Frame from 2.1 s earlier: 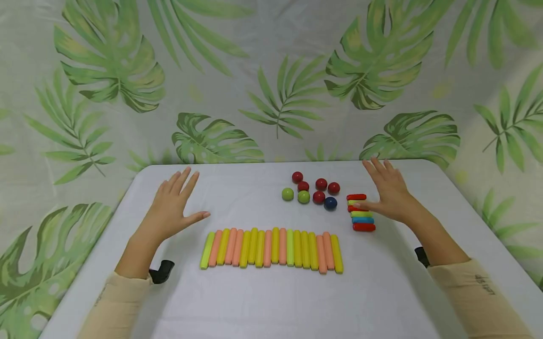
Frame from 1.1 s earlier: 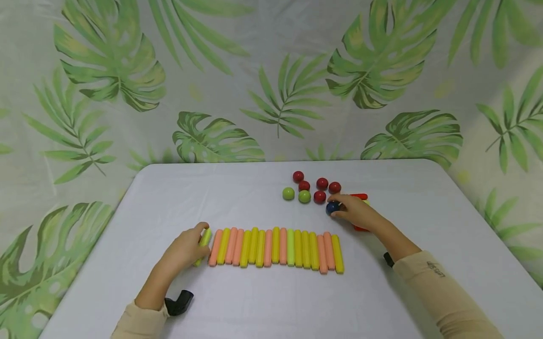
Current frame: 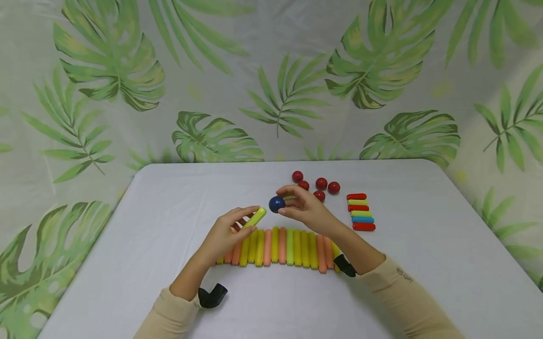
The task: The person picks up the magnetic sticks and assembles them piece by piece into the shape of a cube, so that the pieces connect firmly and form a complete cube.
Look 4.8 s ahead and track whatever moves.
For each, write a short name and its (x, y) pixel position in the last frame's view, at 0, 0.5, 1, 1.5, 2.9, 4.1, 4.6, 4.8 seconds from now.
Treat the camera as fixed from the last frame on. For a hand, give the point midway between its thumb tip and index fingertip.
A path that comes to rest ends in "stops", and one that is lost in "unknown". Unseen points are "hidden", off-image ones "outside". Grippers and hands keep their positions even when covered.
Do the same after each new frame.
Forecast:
long light green stick: (254, 220) (257, 219) (247, 210) (240, 224) (257, 238) (244, 235) stops
dark blue ball: (277, 204) (271, 204) (256, 197) (249, 194) (256, 210) (235, 206) stops
long yellow stick: (336, 250) (336, 250) (336, 250) (337, 253) (285, 208) (262, 197) stops
red ball: (320, 196) (320, 196) (320, 196) (320, 196) (320, 196) (320, 200) (303, 187) (294, 187)
left hand: (262, 217) (269, 208) (260, 196) (253, 193) (266, 209) (253, 201) stops
right hand: (282, 202) (278, 202) (314, 213) (333, 244) (288, 207) (318, 200) (304, 187) (297, 187)

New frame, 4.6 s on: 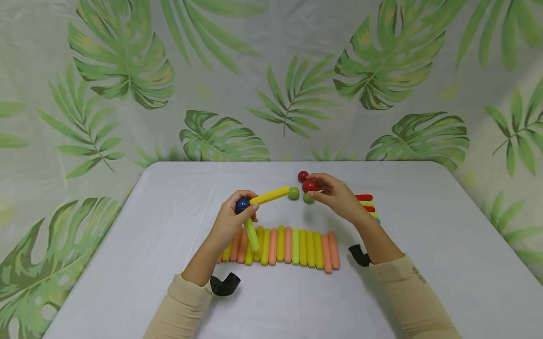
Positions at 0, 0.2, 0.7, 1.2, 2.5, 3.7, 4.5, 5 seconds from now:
long light green stick: (251, 234) (252, 233) (252, 234) (249, 231) (262, 227) (272, 215) stops
dark blue ball: (243, 204) (244, 205) (242, 205) (239, 203) (240, 206) (249, 210) (250, 213) (251, 214)
long yellow stick: (270, 196) (271, 196) (269, 196) (265, 192) (258, 186) (251, 188) (249, 194) (250, 195)
red ball: (310, 186) (301, 186) (296, 187) (292, 182) (275, 165) (253, 166) hidden hidden
long pink stick: (334, 251) (334, 251) (334, 251) (337, 250) (297, 178) (273, 171) (268, 167) (269, 169)
green ball: (294, 193) (294, 193) (294, 193) (294, 193) (294, 193) (294, 193) (292, 193) (291, 168)
left hand: (262, 200) (263, 201) (261, 201) (257, 197) (257, 196) (259, 172) (263, 167) (265, 170)
right hand: (311, 186) (304, 187) (313, 198) (330, 242) (295, 177) (274, 171) (290, 191) (294, 164)

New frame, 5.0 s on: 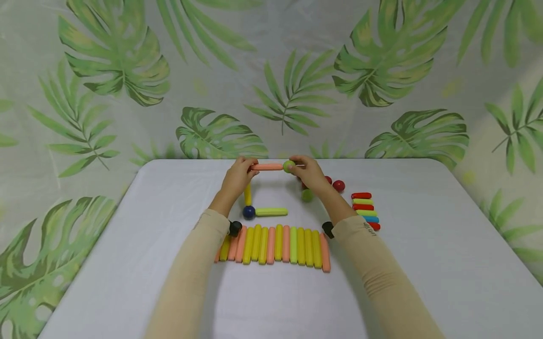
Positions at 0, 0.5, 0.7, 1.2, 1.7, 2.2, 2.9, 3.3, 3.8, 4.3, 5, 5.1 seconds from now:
long yellow stick: (248, 193) (248, 197) (247, 200) (247, 204) (244, 194) (248, 190) (249, 194) (249, 194) (249, 194) (249, 194) (257, 193) (258, 193)
red ball: hidden hidden hidden hidden (242, 182) (246, 179) (247, 178) (247, 178) (247, 178) (247, 178) (258, 177) (259, 177)
long pink stick: (267, 167) (265, 171) (264, 175) (265, 180) (262, 180) (266, 177) (266, 177) (266, 177) (266, 177) (266, 177) (277, 178) (278, 178)
green ball: (289, 167) (285, 169) (284, 174) (282, 179) (281, 178) (285, 176) (285, 176) (285, 176) (285, 176) (289, 177) (297, 179) (299, 179)
green ball: (307, 196) (307, 196) (305, 196) (306, 199) (298, 210) (296, 212) (296, 212) (296, 212) (296, 212) (296, 212) (302, 215) (302, 215)
long pink stick: (325, 253) (325, 253) (325, 253) (325, 253) (325, 253) (325, 253) (331, 252) (310, 198) (296, 190) (292, 193) (299, 195) (300, 195)
left hand: (263, 168) (261, 173) (259, 176) (264, 181) (268, 217) (269, 212) (260, 193) (257, 192) (256, 192) (257, 193) (264, 192) (264, 193)
right hand: (292, 162) (303, 187) (304, 196) (305, 198) (299, 208) (302, 206) (323, 237) (311, 186) (298, 178) (294, 177) (302, 181) (303, 181)

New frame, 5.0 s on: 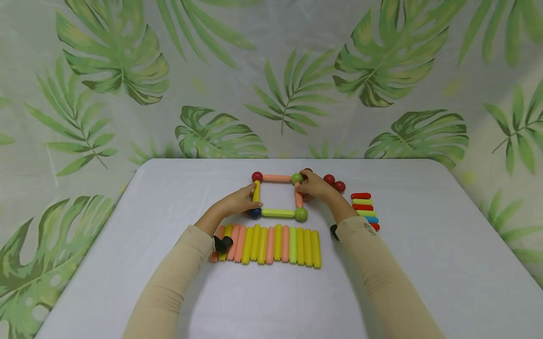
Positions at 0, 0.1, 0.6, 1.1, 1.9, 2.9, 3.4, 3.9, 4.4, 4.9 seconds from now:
long pink stick: (219, 235) (219, 235) (219, 235) (216, 245) (211, 224) (212, 211) (257, 187) (271, 189) stops
short red stick: (375, 227) (375, 227) (369, 227) (363, 226) (353, 218) (295, 198) (292, 200) stops
red ball: (329, 180) (329, 180) (336, 181) (345, 183) stops
left hand: (263, 192) (264, 192) (258, 193) (228, 226) (216, 214) (217, 202) (254, 180) (268, 183) stops
right hand: (301, 181) (302, 181) (311, 179) (362, 218) (353, 220) (297, 200) (294, 202) stops

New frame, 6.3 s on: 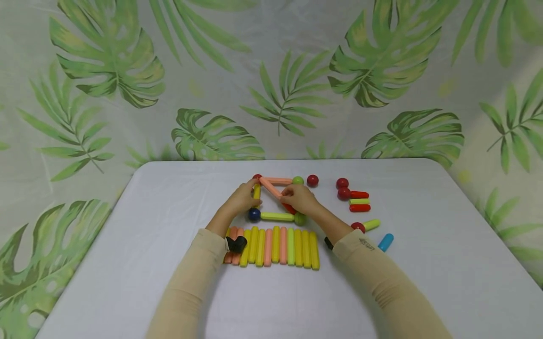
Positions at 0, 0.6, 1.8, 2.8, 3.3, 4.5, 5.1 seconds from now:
long yellow stick: (222, 246) (222, 246) (222, 246) (240, 200) (255, 198) stops
red ball: (344, 194) (344, 194) hidden (342, 193) (338, 184) (255, 183) (253, 182)
left hand: (265, 189) (264, 190) (232, 218) (245, 194) (259, 195) (260, 195) (258, 186)
right hand: (284, 197) (283, 197) (335, 185) (342, 189) (338, 181) (261, 181) (309, 228)

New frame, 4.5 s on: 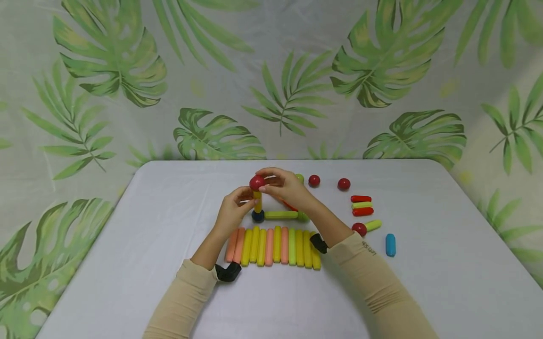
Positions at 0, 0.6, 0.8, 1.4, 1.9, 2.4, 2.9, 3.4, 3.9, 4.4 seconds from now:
long yellow stick: (316, 254) (316, 254) (316, 254) (322, 239) (290, 187) (280, 183) stops
left hand: (261, 195) (259, 185) (261, 186) (261, 180) (262, 182) (260, 182) (270, 184) stops
right hand: (263, 181) (310, 228) (317, 243) (325, 239) (296, 189) (293, 183) (305, 185) (349, 217) (356, 229) (358, 223)

